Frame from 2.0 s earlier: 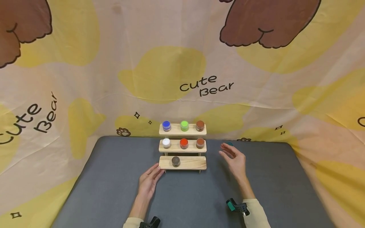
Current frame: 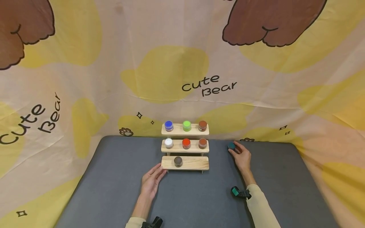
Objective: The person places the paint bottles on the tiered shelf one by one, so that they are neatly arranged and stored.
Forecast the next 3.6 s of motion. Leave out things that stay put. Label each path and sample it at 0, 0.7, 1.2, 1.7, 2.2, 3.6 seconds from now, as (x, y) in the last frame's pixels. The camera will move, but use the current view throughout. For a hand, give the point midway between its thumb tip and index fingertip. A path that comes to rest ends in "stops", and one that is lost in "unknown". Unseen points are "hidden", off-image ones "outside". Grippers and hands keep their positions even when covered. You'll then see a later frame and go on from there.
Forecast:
teal paint bottle: (232, 146) (231, 148) (228, 150) (224, 154) (218, 157) (196, 161)
right hand: (230, 146) (230, 148) (226, 149) (223, 153) (217, 157) (193, 161)

